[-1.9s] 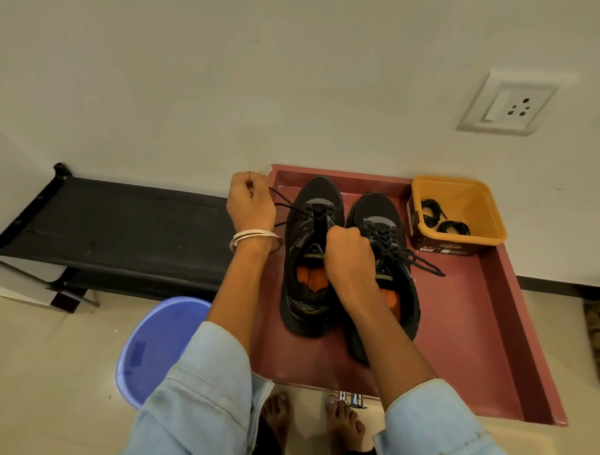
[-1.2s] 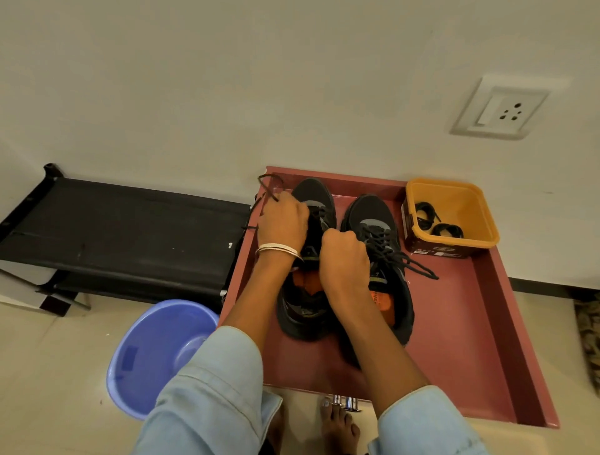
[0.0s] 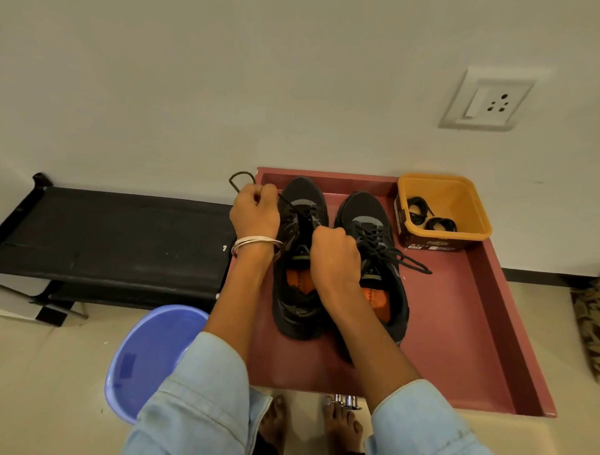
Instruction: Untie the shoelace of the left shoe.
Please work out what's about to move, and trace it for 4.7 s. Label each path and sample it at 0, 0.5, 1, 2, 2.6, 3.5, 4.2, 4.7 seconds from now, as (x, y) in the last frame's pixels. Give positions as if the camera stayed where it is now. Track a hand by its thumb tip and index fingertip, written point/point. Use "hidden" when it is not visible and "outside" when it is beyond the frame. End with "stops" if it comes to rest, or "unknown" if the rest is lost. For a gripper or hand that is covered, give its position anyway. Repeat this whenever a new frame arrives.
black shoelace: (262, 190) (286, 195) (268, 209) (275, 222) (273, 221) (275, 221) (278, 218) (323, 213)
left hand: (270, 188)/(276, 197) (303, 214)/(303, 211) (265, 212)/(274, 219) (296, 243)/(283, 236) (291, 243)/(279, 229) stops
right hand: (330, 239)/(323, 242) (327, 238)/(323, 239) (332, 241)/(323, 246) (314, 224)/(313, 209) (310, 228)/(306, 225) (311, 230)/(305, 226) (306, 225)/(304, 214) (344, 175)/(342, 171)

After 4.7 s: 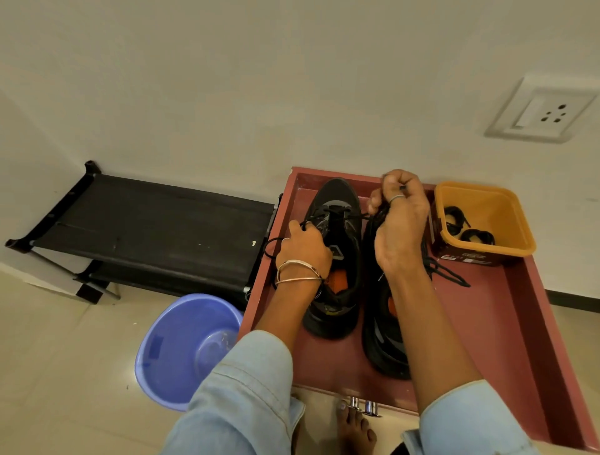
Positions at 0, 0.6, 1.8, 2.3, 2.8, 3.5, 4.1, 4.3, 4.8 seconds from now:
black shoelace: (361, 216) (332, 216) (345, 215) (344, 215) (339, 211) (336, 209) (304, 193) (311, 197) (336, 208)
left hand: (321, 243)/(310, 231) (320, 243)/(308, 230) (330, 209)/(333, 203) (323, 198)/(317, 201) (334, 210)/(334, 205) (325, 198)/(337, 188) (277, 183)/(287, 183) (298, 185)/(302, 168) (330, 200)/(322, 201)
right hand: (385, 179)/(384, 175) (348, 217)/(345, 223) (347, 245)/(355, 245) (349, 246)/(353, 247) (347, 247)/(351, 242) (354, 246)/(350, 245) stops

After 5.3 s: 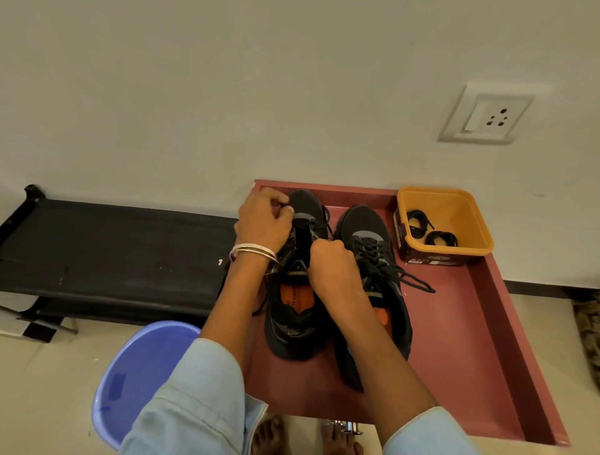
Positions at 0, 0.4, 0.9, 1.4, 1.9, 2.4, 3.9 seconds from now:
black shoelace: (285, 208) (307, 222) (259, 200) (284, 198) (279, 211) (273, 201) (295, 232)
left hand: (287, 205)/(288, 199) (300, 221)/(297, 216) (254, 205)/(259, 204) (306, 218)/(302, 214) (267, 205)/(277, 215) (306, 222)/(308, 203) (294, 260)/(293, 243)
right hand: (321, 259)/(318, 258) (323, 256)/(317, 254) (322, 259)/(320, 258) (325, 254)/(319, 252) (328, 259)/(321, 256) (326, 257)/(321, 250) (313, 238)/(306, 208)

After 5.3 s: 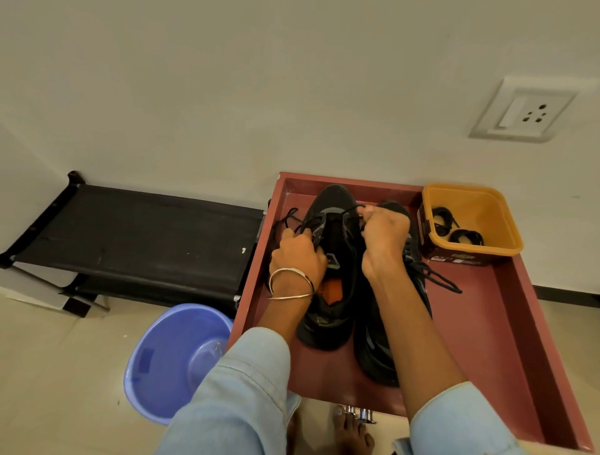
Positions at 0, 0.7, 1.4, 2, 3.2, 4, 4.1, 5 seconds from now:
black shoelace: (347, 210) (350, 204) (331, 219) (329, 219) (336, 217) (351, 215) (347, 215) (336, 199)
left hand: (318, 242)/(308, 229) (319, 241)/(309, 229) (320, 241)/(310, 232) (319, 243)/(309, 232) (318, 243)/(310, 231) (315, 248)/(307, 228) (316, 247)/(306, 229) (312, 260)/(297, 222)
right hand: (366, 214)/(354, 206) (368, 206)/(352, 202) (338, 240)/(330, 236) (333, 225)/(333, 211) (346, 219)/(339, 226) (359, 199)/(370, 192) (351, 192)/(358, 176) (346, 178)/(337, 194)

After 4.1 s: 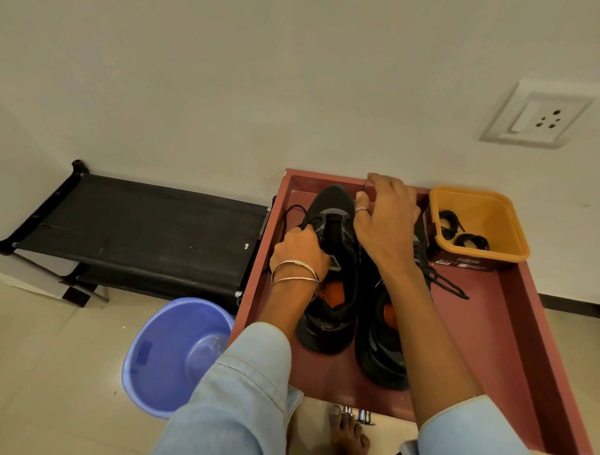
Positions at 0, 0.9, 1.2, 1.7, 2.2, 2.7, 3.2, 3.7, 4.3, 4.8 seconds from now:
black shoelace: (356, 214) (347, 198) (367, 196) (326, 224) (392, 173) (325, 218) (328, 217) (403, 172) (342, 214) (368, 193)
left hand: (323, 245)/(313, 227) (318, 258)/(304, 219) (325, 261)/(305, 221) (320, 253)/(305, 221) (325, 255)/(308, 224) (322, 252)/(306, 221) (323, 253)/(307, 221) (326, 255)/(308, 220) (323, 251)/(309, 219) (311, 252)/(299, 221)
right hand: (361, 191)/(369, 175) (358, 177)/(349, 192) (401, 119)/(392, 125) (337, 228)/(337, 224) (436, 135)/(420, 144) (334, 220)/(340, 216) (339, 226)/(335, 231) (414, 161)/(413, 158) (337, 217)/(345, 221) (364, 195)/(355, 202)

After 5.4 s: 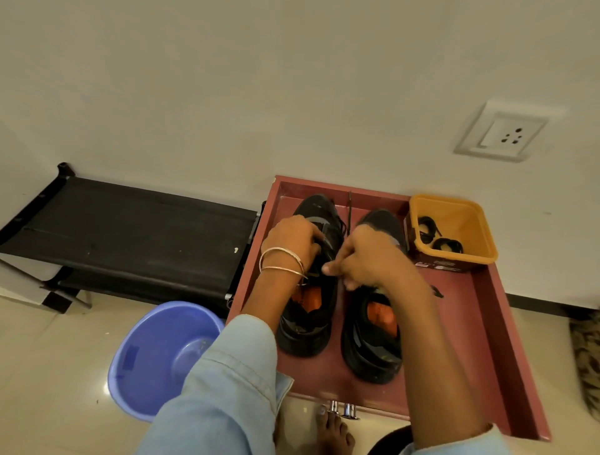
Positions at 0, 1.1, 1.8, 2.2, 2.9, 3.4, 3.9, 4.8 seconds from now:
black shoelace: (343, 227) (330, 221) (286, 190) (320, 215) (295, 207) (321, 221) (322, 223) (315, 195)
left hand: (318, 242)/(324, 233) (318, 226)/(315, 215) (255, 178)/(269, 178) (305, 209)/(319, 194) (286, 206)/(293, 207) (311, 215)/(309, 207) (319, 215)/(316, 210) (299, 193)/(311, 184)
right hand: (321, 268)/(342, 269) (334, 269)/(331, 265) (333, 272)/(329, 268) (334, 270)/(331, 267) (335, 269)/(331, 266) (332, 269)/(330, 265) (330, 269)/(331, 266) (336, 233)/(353, 225)

